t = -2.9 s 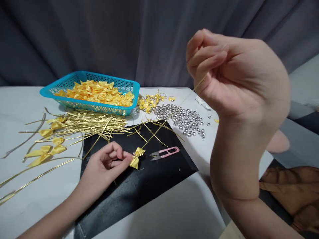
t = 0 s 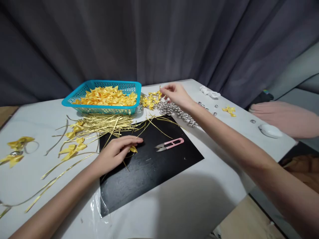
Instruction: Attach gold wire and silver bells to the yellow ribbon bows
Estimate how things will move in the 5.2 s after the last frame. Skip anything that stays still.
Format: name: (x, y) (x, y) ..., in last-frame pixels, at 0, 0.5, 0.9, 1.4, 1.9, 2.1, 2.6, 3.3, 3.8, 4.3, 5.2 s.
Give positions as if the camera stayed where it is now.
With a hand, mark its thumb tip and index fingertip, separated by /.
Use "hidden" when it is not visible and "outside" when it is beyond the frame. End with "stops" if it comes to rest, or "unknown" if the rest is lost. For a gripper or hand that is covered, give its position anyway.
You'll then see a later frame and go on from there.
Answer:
pink thread snips: (169, 144) (165, 143) (157, 139) (142, 147) hidden hidden hidden hidden hidden hidden hidden
thin gold cord: (150, 122) (138, 148) (136, 156) (136, 158) (134, 159) (135, 158) (134, 156) (134, 158) stops
left hand: (134, 144)/(144, 142) (137, 152)/(143, 137) (137, 154)/(143, 133) stops
right hand: (161, 89)/(162, 92) (169, 145)/(165, 143) (159, 141)/(156, 140) (140, 148)/(147, 154) (137, 150)/(147, 156) stops

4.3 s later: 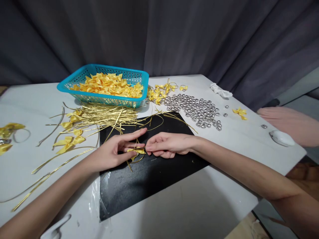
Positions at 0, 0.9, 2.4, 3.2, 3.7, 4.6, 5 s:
left hand: (142, 152)/(147, 129) (141, 151)/(146, 129) (141, 151)/(145, 128) (142, 153)/(145, 126) (141, 152)/(144, 124) (141, 153)/(143, 124) (139, 152)/(141, 123)
right hand: (142, 149)/(151, 154) (142, 149)/(150, 155) (141, 148)/(151, 154) (142, 152)/(151, 155) (141, 149)/(150, 155) (141, 147)/(150, 153) (166, 133)/(171, 132)

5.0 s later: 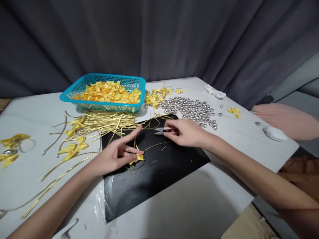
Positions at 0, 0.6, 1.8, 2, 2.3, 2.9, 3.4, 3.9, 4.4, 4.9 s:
yellow ribbon bow with bell: (138, 158) (135, 162) (139, 152) (140, 148) (144, 145) (142, 141) (138, 141) (139, 141) (144, 146) (143, 147)
thin gold cord: (136, 163) hidden (135, 157) (139, 155) (144, 154) (143, 150) (144, 145) (144, 145) (142, 155) (142, 155)
left hand: (140, 154)/(140, 127) (141, 160)/(141, 126) (140, 157)/(139, 123) (136, 147)/(136, 123) (135, 140)/(137, 143) (137, 141)/(136, 146) (135, 138)/(133, 142) (135, 138)/(133, 142) (138, 144)/(137, 149) (138, 143)/(136, 148)
right hand: (165, 135)/(169, 134) (139, 160)/(135, 160) (140, 155)/(144, 152) (140, 152)/(146, 150) (143, 150)/(150, 147) (146, 150)/(145, 145) (151, 146)/(153, 149) (150, 148)/(153, 150) (145, 156)/(147, 157) (142, 156)/(149, 155)

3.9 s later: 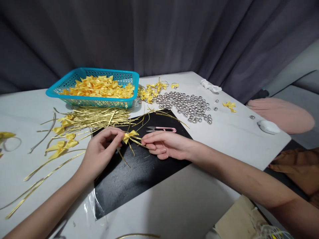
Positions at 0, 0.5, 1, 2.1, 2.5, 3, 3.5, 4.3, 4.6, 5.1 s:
yellow ribbon bow with bell: (130, 136) (135, 142) (135, 142) (135, 145) (137, 145) (135, 139) (136, 146) (132, 146) (134, 148) (137, 146)
thin gold cord: (136, 141) (133, 150) (133, 151) (142, 153) (141, 150) (134, 148) (134, 151) (134, 156) (134, 152) (135, 150)
left hand: (126, 134)/(125, 138) (129, 140)/(129, 145) (129, 139)/(128, 144) (137, 149)/(133, 153) (134, 144)/(132, 149) (131, 141)/(129, 146) (136, 148)/(140, 137) (131, 141)/(130, 139) (132, 143)/(130, 142) (133, 145)/(131, 147)
right hand: (142, 143)/(145, 145) (135, 151)/(139, 152) (133, 151)/(141, 150) (136, 144)/(141, 140) (138, 140)/(140, 138) (137, 143)/(141, 144) (143, 143)/(146, 147) (137, 140)/(140, 144) (138, 142)/(142, 142) (145, 140)/(150, 141)

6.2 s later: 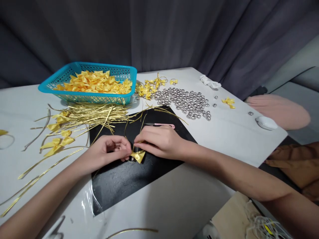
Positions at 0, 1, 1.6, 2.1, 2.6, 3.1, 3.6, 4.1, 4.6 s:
yellow ribbon bow with bell: (137, 155) (134, 151) (134, 149) (136, 151) (136, 145) (138, 148) (133, 145) (137, 143) (135, 142)
thin gold cord: (135, 149) (133, 146) (133, 144) (134, 141) (132, 139) (133, 143) (131, 141) (133, 139) (133, 138)
left hand: (133, 151)/(129, 154) (131, 145)/(128, 149) (131, 145)/(128, 149) (130, 146)/(127, 150) (133, 143)/(130, 147) (134, 147)/(133, 148) (131, 142)/(130, 145) (133, 147)/(134, 138) (131, 149)/(124, 149)
right hand: (136, 145)/(137, 144) (134, 151)/(135, 146) (136, 148)/(139, 145) (137, 134)/(140, 136) (136, 139)/(139, 134) (138, 144)/(137, 142) (134, 144)/(135, 142) (133, 139)/(137, 139) (136, 136)/(138, 136)

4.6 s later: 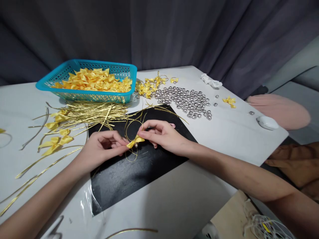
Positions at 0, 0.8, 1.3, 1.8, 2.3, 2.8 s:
left hand: (130, 149)/(124, 148) (130, 146)/(125, 141) (130, 147)/(127, 142) (130, 146)/(127, 144) (131, 143)/(122, 142) (127, 140)/(123, 140)
right hand: (135, 135)/(138, 135) (141, 138)/(141, 139) (143, 139)/(143, 142) (144, 138)/(142, 141) (136, 148)/(136, 138) (138, 148)/(134, 140)

